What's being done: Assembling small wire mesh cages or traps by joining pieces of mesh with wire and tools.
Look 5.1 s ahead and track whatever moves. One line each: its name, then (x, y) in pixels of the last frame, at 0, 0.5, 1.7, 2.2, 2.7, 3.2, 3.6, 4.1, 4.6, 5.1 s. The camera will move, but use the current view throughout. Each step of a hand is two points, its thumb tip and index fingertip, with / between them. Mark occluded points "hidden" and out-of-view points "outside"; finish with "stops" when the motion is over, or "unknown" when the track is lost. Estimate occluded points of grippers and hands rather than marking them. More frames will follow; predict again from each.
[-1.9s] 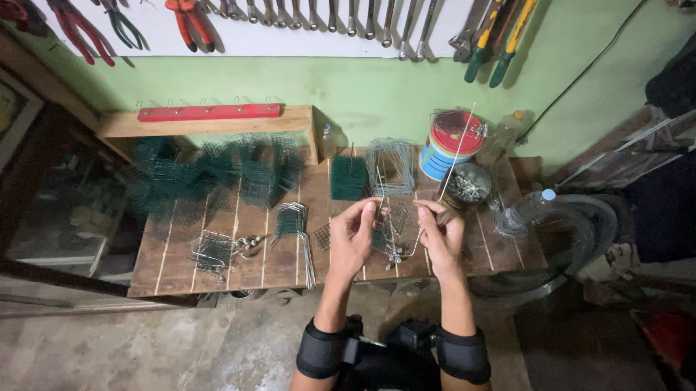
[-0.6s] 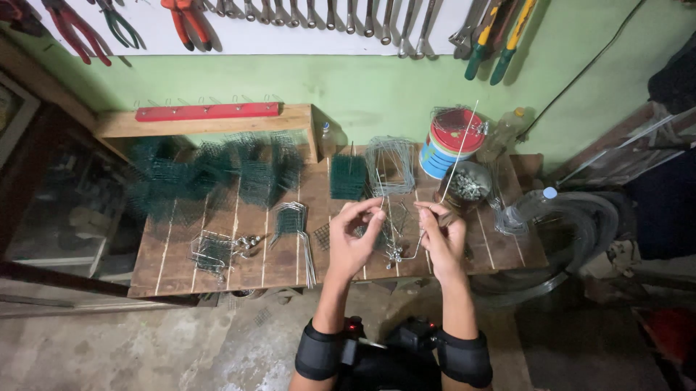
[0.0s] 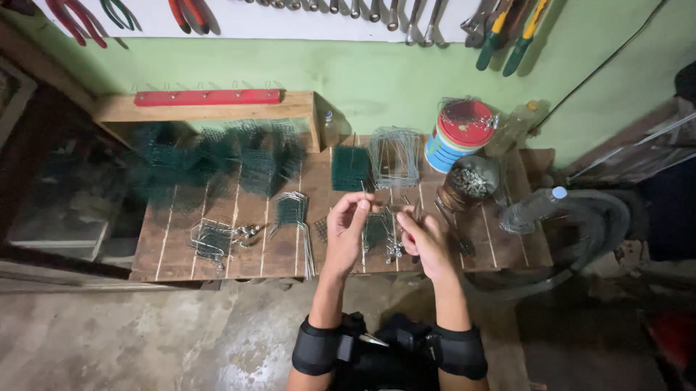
bent metal wire: (375, 206) (384, 174) (421, 157) (428, 167) (429, 170) (428, 176) (425, 179) stops
small red-handled pliers: (414, 237) (468, 209) (449, 218) stops
screwdriver with orange and black handle: (455, 231) (455, 231) (447, 215) (511, 186) (507, 191) (509, 195) (503, 197) (508, 199) (512, 198) (509, 193)
left hand: (367, 202)/(375, 199) (382, 191)/(389, 176) (422, 170)/(423, 160) (428, 175)/(429, 160) (427, 178)/(428, 162) (423, 183)/(423, 167) (420, 188)/(422, 173) (423, 186)/(426, 175) (423, 183)/(428, 173) (419, 185)/(422, 178)
right hand: (401, 216)/(398, 217) (431, 215)/(443, 213) (438, 221)/(436, 212) (522, 201)/(512, 182) (523, 206)/(508, 189) (526, 210)/(510, 192) (521, 208)/(503, 193) (497, 218)/(481, 192) (497, 216)/(473, 184) (485, 207)/(468, 178)

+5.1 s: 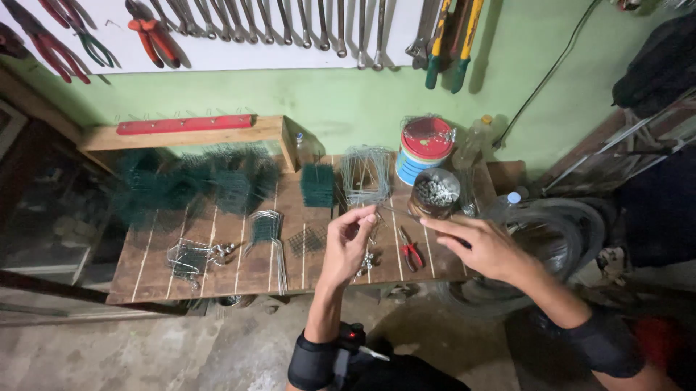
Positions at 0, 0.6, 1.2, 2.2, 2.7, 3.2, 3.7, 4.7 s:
bent metal wire: (375, 212) (375, 208) (375, 209) (373, 207) (375, 205) (374, 206) (376, 211) (349, 208)
screwdriver with orange and black handle: (437, 228) (433, 225) (426, 220) (427, 211) (431, 210) (440, 214) (451, 223) (419, 217)
left hand: (374, 219)/(378, 211) (374, 216)/(376, 207) (374, 212)/(377, 206) (373, 207)/(375, 199) (369, 205)/(381, 200) (371, 204)/(382, 196) (377, 212)/(391, 206) (343, 209)/(355, 199)
right hand: (437, 239)/(418, 212) (434, 238)/(416, 212) (433, 235)/(410, 211) (448, 215)/(408, 207) (441, 221)/(415, 197) (443, 227)/(423, 199) (446, 232)/(415, 204) (412, 226)/(388, 202)

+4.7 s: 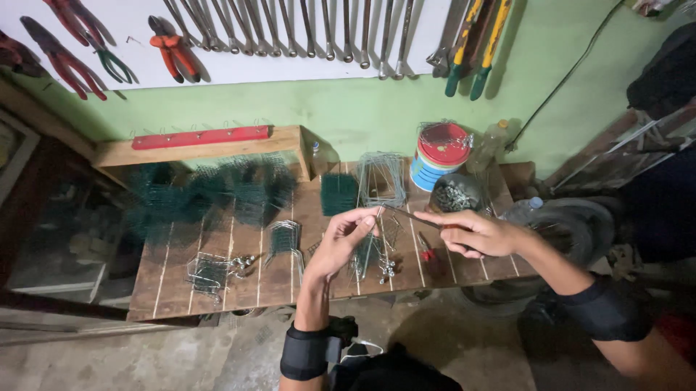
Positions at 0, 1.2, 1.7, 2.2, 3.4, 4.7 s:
bent metal wire: (378, 220) (365, 212) (363, 217) (359, 214) (342, 227) (337, 211)
screwdriver with orange and black handle: (448, 227) (429, 233) (422, 218) (420, 210) (402, 264) (421, 243)
left hand: (373, 221)/(384, 211) (361, 218)/(369, 208) (361, 222)/(370, 211) (362, 216)/(369, 203) (377, 227)/(375, 227) (350, 228)/(339, 215)
right hand: (442, 237)/(416, 212) (423, 247)/(400, 215) (423, 232)/(397, 212) (421, 211)/(396, 206) (385, 265)/(393, 256) (421, 271)/(424, 236)

